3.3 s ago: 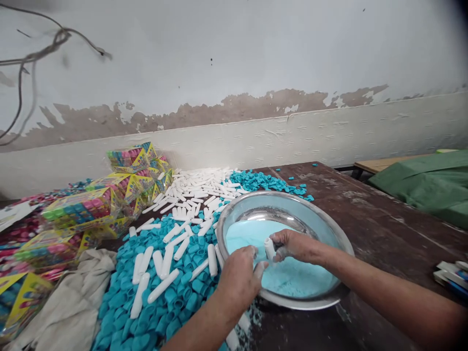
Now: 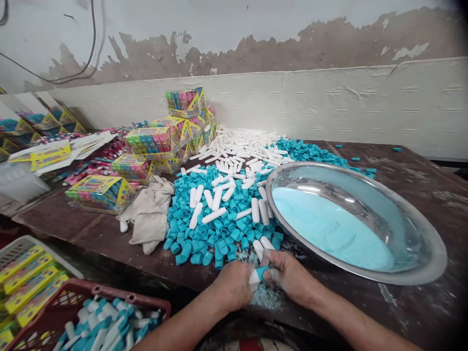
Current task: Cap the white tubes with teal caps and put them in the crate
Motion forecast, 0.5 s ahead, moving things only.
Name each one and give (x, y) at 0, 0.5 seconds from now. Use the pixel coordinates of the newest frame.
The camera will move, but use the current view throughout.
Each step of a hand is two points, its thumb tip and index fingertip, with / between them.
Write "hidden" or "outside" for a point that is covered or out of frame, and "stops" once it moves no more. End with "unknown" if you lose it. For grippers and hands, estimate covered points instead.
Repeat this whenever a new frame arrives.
white tube: (254, 279) (212, 255)
teal cap: (263, 273) (219, 245)
left hand: (256, 284)/(255, 285) (225, 254)/(220, 260)
right hand: (270, 279)/(269, 276) (246, 239)/(247, 240)

